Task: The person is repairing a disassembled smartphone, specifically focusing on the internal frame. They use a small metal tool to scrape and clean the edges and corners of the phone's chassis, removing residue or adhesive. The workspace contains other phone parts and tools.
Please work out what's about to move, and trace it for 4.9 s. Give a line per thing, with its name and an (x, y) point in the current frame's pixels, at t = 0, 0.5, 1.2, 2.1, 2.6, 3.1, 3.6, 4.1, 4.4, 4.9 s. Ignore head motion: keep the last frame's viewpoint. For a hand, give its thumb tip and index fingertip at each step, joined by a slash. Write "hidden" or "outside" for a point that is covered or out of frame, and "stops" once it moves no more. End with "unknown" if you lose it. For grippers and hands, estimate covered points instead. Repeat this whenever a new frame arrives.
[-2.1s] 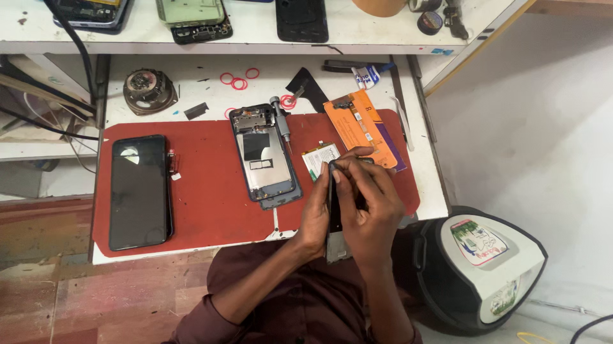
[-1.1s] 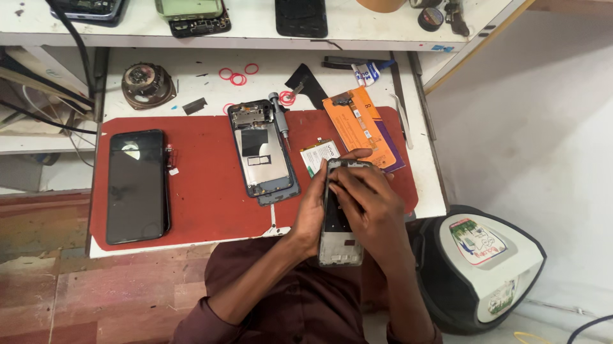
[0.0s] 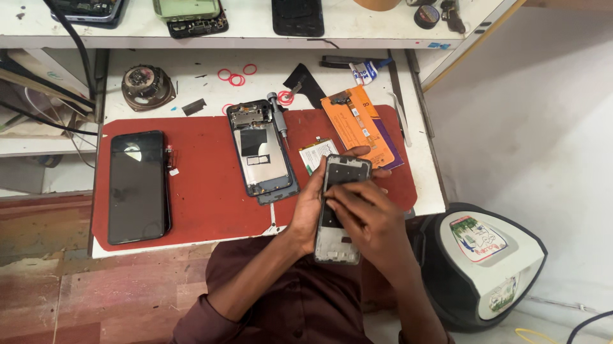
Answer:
silver and black phone chassis frame: (339, 210) (338, 209) (333, 195) (330, 197) (336, 205) (337, 210) (352, 223) (332, 203) stops
small metal scraper blade: hidden hidden hidden hidden hidden (585, 235) (481, 205) (370, 172) stops
left hand: (320, 153)/(367, 148) (320, 153)/(365, 150) (316, 139)/(362, 130) (310, 142)/(362, 127) (315, 141)/(374, 131) (312, 141)/(380, 131) (355, 171)/(406, 195) (327, 162)/(368, 174) (326, 162)/(370, 166) (320, 160)/(365, 158)
right hand: (330, 206)/(331, 189) (331, 202)/(332, 188) (323, 197)/(321, 179) (319, 200)/(318, 181) (472, 192)/(463, 187) (562, 220)/(581, 220) (400, 196)/(426, 147) (456, 217)/(447, 231) (369, 215)/(367, 215) (353, 241)/(343, 235)

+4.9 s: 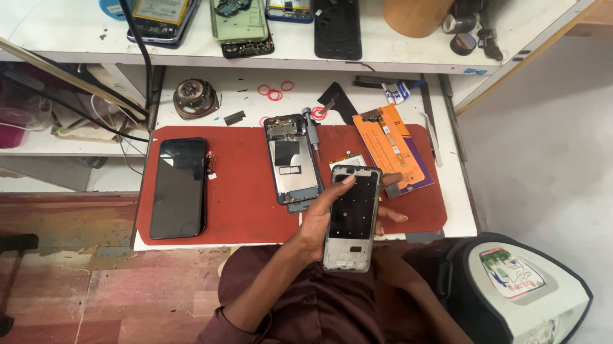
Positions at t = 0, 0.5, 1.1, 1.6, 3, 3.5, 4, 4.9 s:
left hand: (346, 175)/(391, 176) (343, 173)/(392, 176) (334, 171)/(385, 172) (334, 169)/(381, 190) (328, 170)/(386, 180) (327, 171)/(383, 179) (329, 173)/(378, 192) (333, 175)/(384, 182)
right hand: (371, 260)/(360, 253) (371, 253)/(368, 252) (372, 276)/(375, 269) (369, 250)/(359, 248) (426, 288)/(393, 262) (430, 277)/(390, 249) (425, 276)/(386, 251) (419, 268)/(382, 248)

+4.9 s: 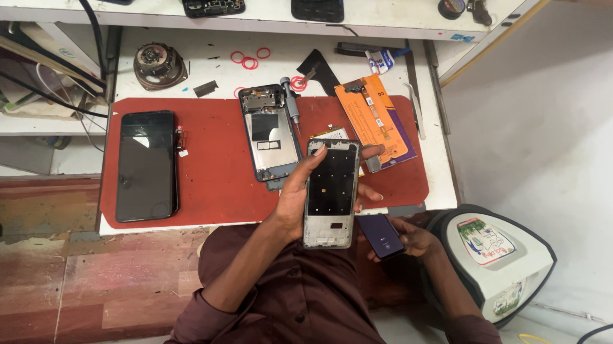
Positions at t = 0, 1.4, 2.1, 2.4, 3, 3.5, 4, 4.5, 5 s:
smartphone with lit purple screen: (380, 235) (373, 231) (459, 168) (570, 181) hidden hidden hidden hidden hidden
left hand: (318, 145)/(372, 152) (318, 144)/(369, 151) (320, 146)/(372, 150) (322, 143)/(373, 149) (337, 146)/(384, 158) (334, 150)/(380, 166) (323, 149)/(373, 162) (327, 153)/(374, 162) (310, 130)/(381, 155)
right hand: (405, 238)/(367, 221) (379, 244)/(363, 221) (462, 196)/(436, 179) (612, 217)/(561, 176) (507, 280)/(394, 231) (476, 266)/(389, 233) (455, 274)/(387, 252) (431, 246)/(383, 235) (383, 176)/(386, 159)

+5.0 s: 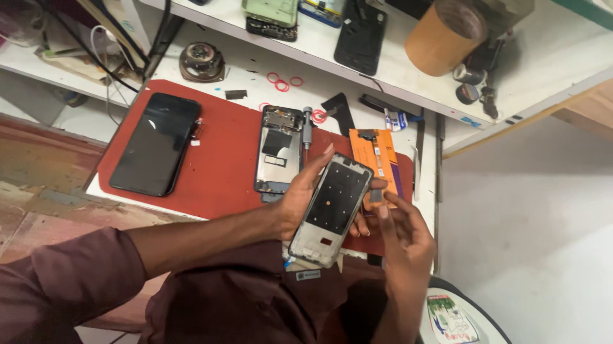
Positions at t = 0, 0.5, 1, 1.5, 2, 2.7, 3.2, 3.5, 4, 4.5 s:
silver and black phone chassis frame: (331, 210) (334, 210) (332, 208) (330, 206) (324, 209) (323, 209) (319, 207) stops
small metal scraper blade: (376, 195) (393, 194) (374, 189) (361, 169) (343, 163) (343, 162) (341, 160) (339, 159) stops
left hand: (328, 144)/(386, 188) (332, 146)/(384, 186) (328, 148)/(379, 179) (332, 148)/(357, 177) (332, 152)/(372, 161) (332, 150)/(369, 169) (326, 151)/(356, 171) (326, 149)/(360, 168) stops
right hand: (382, 209)/(387, 196) (396, 200)/(396, 190) (381, 197)/(375, 194) (364, 178)/(369, 168) (345, 174)/(353, 164) (343, 172)/(352, 164) (343, 170)/(351, 161) (340, 169)/(349, 162) (338, 168)/(348, 159) (337, 168)/(346, 158)

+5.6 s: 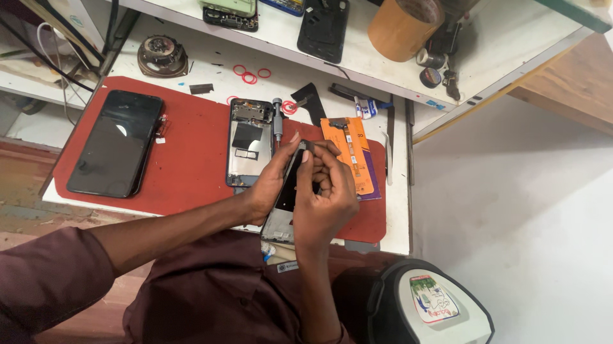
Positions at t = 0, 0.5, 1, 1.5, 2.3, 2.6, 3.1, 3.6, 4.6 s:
left hand: (293, 136)/(333, 155) (291, 137)/(320, 155) (292, 136)/(325, 161) (292, 137)/(324, 157) (291, 135)/(329, 158) (291, 137)/(326, 155) (292, 137)/(329, 163) (291, 132)/(330, 154) (292, 136)/(327, 163)

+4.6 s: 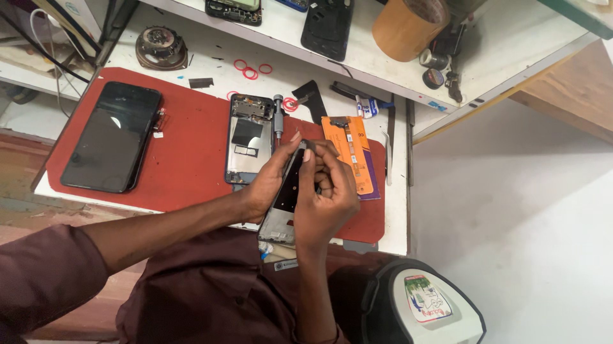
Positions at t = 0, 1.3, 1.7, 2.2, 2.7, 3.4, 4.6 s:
left hand: (295, 135)/(329, 163) (293, 134)/(329, 163) (292, 139)/(325, 154) (294, 139)/(329, 151) (300, 148)/(323, 147) (291, 136)/(328, 153) (289, 130)/(314, 172)

